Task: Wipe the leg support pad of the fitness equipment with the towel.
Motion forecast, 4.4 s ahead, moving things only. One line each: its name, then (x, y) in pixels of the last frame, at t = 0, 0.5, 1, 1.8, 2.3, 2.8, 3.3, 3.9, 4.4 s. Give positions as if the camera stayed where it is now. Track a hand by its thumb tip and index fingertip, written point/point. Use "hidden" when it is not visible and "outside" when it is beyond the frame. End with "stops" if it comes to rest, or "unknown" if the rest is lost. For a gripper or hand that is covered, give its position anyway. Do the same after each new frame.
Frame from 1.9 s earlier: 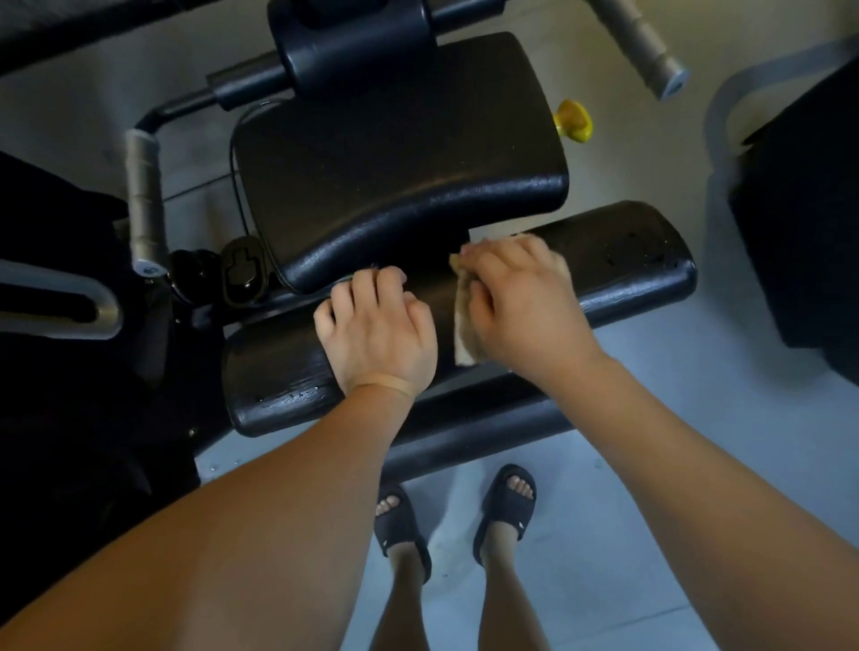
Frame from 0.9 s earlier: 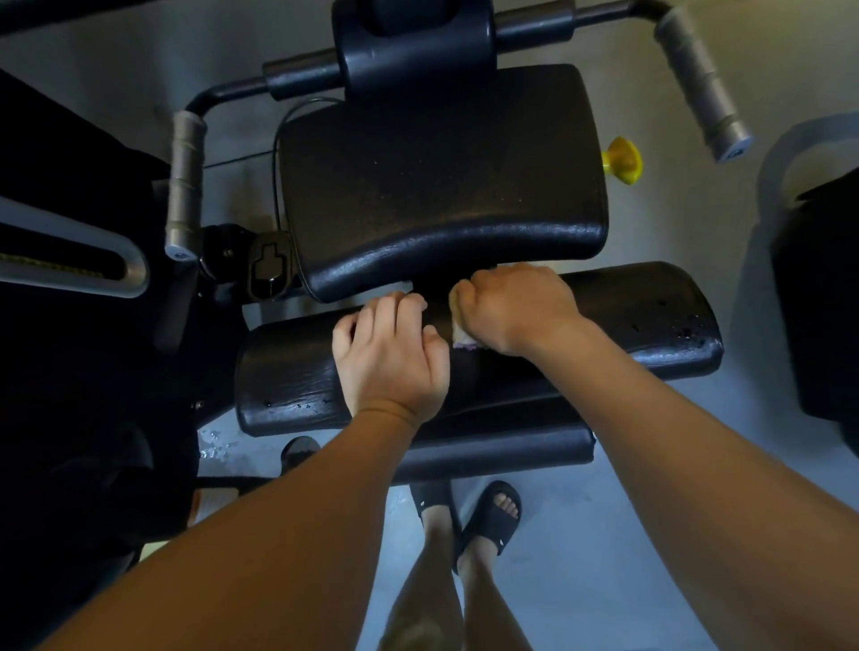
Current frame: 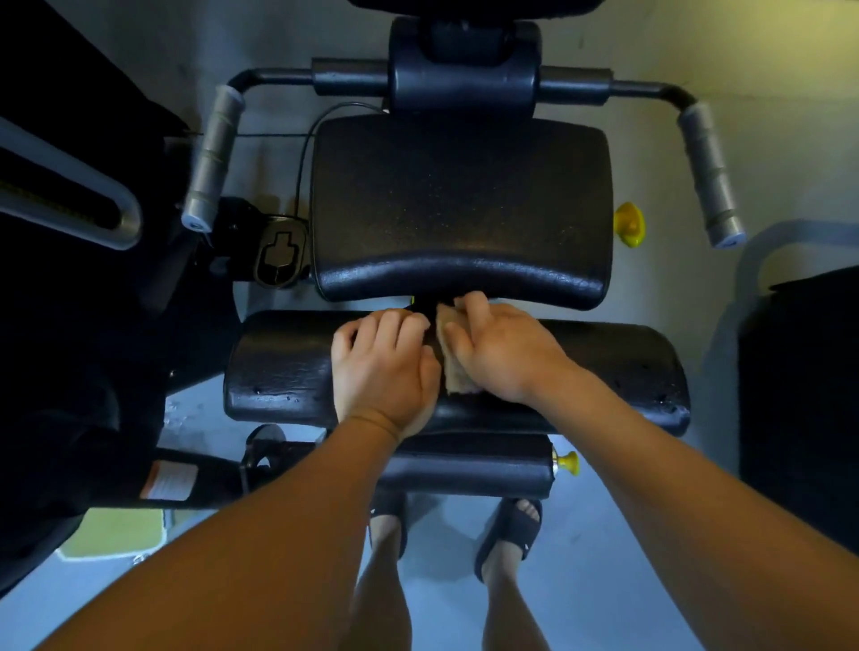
grey and purple towel: (455, 352) (441, 325) (444, 321) (472, 339) (524, 354) (613, 355) (613, 341) (583, 395) (636, 405)
left hand: (420, 346)/(417, 329) (417, 346)/(411, 325) (422, 349)/(412, 326) (419, 347)/(407, 339) (439, 344)/(422, 330) (538, 340)/(521, 318) (533, 339)/(518, 313) (528, 340)/(517, 312) (536, 338)/(525, 314)
right hand: (447, 325)/(456, 318) (437, 302)/(445, 340) (445, 306)/(444, 329) (463, 370)/(463, 312) (549, 387)/(524, 355) (625, 377)/(617, 352) (617, 367)/(612, 351) (590, 431)/(575, 428) (639, 440)/(634, 421)

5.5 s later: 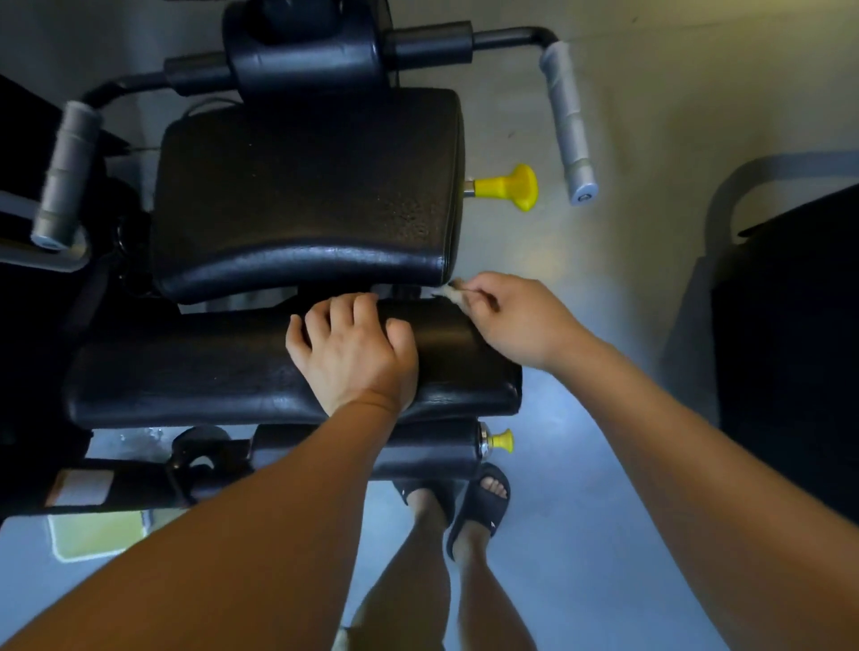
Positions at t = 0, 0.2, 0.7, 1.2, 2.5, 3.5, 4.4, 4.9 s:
grey and purple towel: (459, 297) (466, 302) (472, 296) (465, 285) (402, 299) (425, 310) (297, 415) (267, 428)
left hand: (385, 319)/(373, 304) (384, 318)/(373, 306) (385, 322)/(370, 308) (379, 317)/(343, 303) (373, 324)/(340, 305) (370, 324)/(335, 309) (293, 439)/(263, 467) (273, 435)/(255, 428)
right hand: (469, 295)/(465, 307) (471, 298)/(467, 296) (463, 296)/(452, 295) (465, 275)/(475, 298) (437, 314)/(405, 315) (483, 316)/(479, 311) (304, 387)/(296, 388) (183, 418)/(207, 421)

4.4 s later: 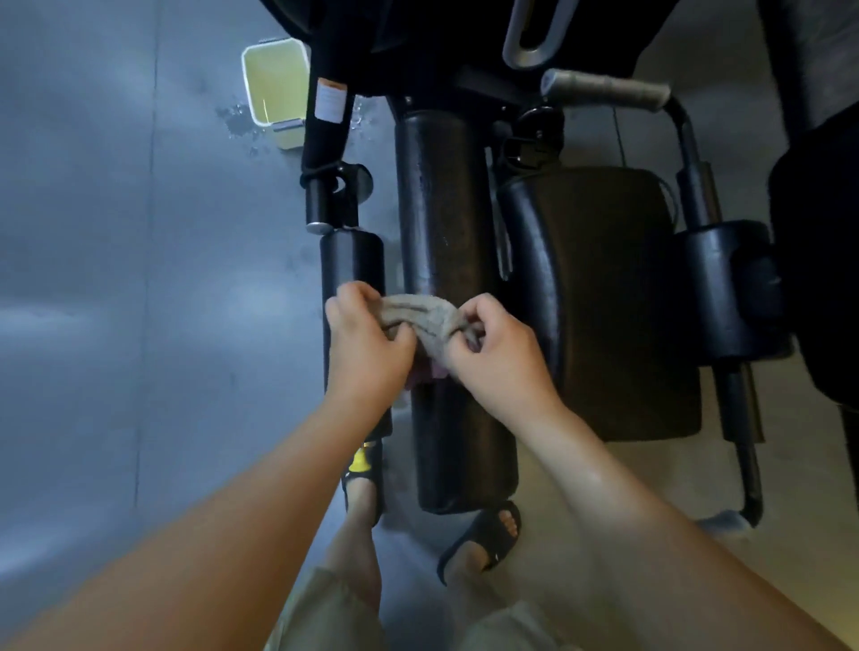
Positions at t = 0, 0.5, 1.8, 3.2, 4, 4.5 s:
grey and purple towel: (427, 328) (409, 293) (401, 172) (423, 266) (405, 302) (405, 303)
left hand: (404, 321)/(383, 299) (399, 294)/(404, 276) (393, 166)/(401, 151) (420, 277)/(432, 269) (403, 303)/(405, 281) (406, 309)/(412, 285)
right hand: (452, 334)/(452, 329) (425, 235)/(420, 250) (417, 158)/(438, 131) (412, 156)/(435, 133) (416, 188)/(439, 158) (416, 190)/(439, 158)

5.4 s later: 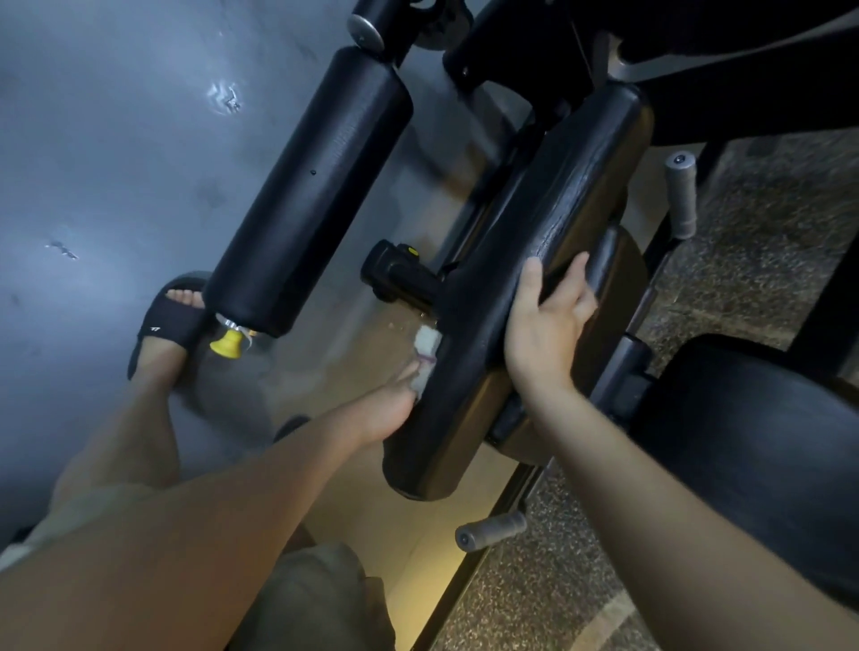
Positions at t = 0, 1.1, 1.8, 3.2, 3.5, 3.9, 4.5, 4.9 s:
grey and purple towel: (424, 358) (421, 445) (433, 388) (528, 285) (648, 378) (594, 432) (539, 439) (557, 414)
left hand: (437, 366)/(440, 361) (439, 470)/(418, 398) (436, 388)/(435, 366) (534, 260)/(554, 274) (631, 408)/(652, 353) (598, 411)/(599, 383) (558, 410)/(561, 387) (540, 396)/(533, 370)
right hand: (537, 262)/(584, 254) (534, 274)/(580, 268) (536, 277)/(579, 271) (539, 293)/(581, 277) (673, 367)/(637, 342) (615, 445)/(611, 439) (528, 447)/(549, 432) (551, 427)/(567, 410)

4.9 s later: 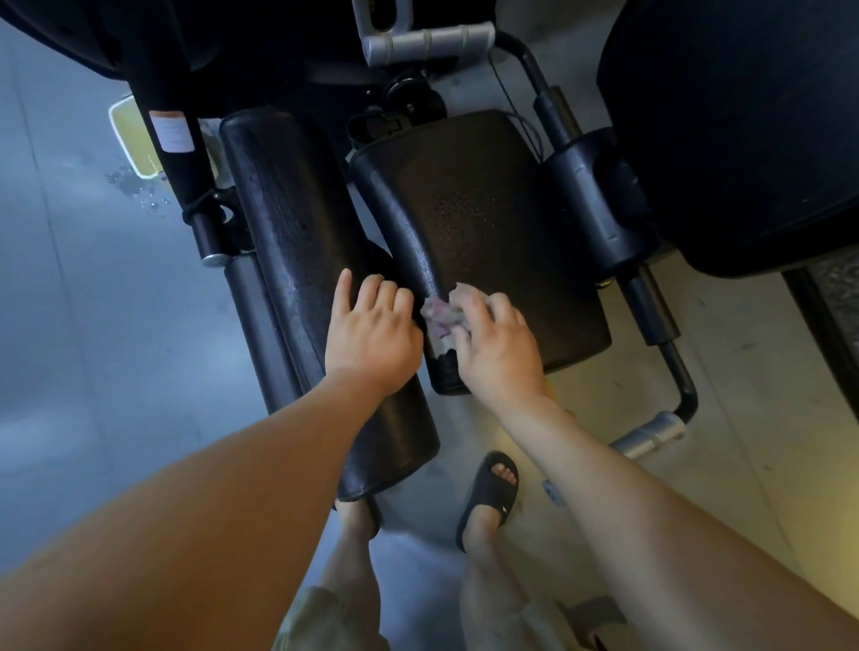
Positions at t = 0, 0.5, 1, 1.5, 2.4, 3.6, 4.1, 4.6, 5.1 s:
grey and purple towel: (448, 317) (444, 300) (454, 320) (447, 306) (473, 290) (475, 350) (523, 330) (497, 335) (489, 327)
left hand: (411, 323)/(401, 308) (412, 321)/(407, 288) (411, 324)/(415, 279) stops
right hand: (458, 331)/(458, 303) (456, 305)/(460, 293) (444, 325)/(469, 304) (450, 312)/(459, 310) (474, 301)/(477, 291) (463, 371)/(476, 367) (525, 348)/(536, 311) (504, 351)/(508, 332) (497, 344)/(498, 327)

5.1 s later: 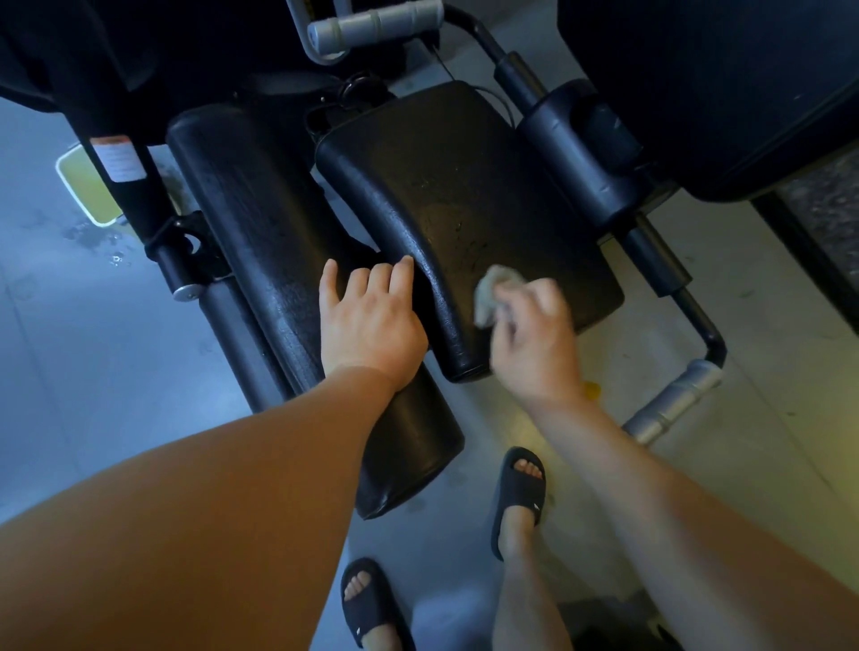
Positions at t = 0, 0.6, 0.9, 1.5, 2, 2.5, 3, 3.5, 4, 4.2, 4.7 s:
grey and purple towel: (495, 295) (474, 285) (466, 208) (432, 234) (384, 179) (334, 155) (331, 161) (432, 255) (403, 184) (434, 261) (480, 225)
left hand: (409, 308)/(404, 256) (404, 304)/(399, 257) (407, 303)/(398, 255) (401, 301)/(394, 282) (401, 303)/(394, 309) (402, 304)/(393, 313) (402, 308)/(393, 313) (406, 302)/(396, 313) (408, 302)/(396, 315) (408, 305)/(394, 313) (406, 295)/(400, 296)
right hand: (508, 312)/(505, 294) (486, 302)/(477, 285) (481, 226)/(469, 203) (439, 251)/(426, 233) (401, 198)/(383, 188) (342, 165)/(327, 160) (334, 169)/(323, 166) (442, 291)/(437, 279) (415, 200)/(398, 185) (450, 272)/(430, 262) (485, 211)/(479, 159)

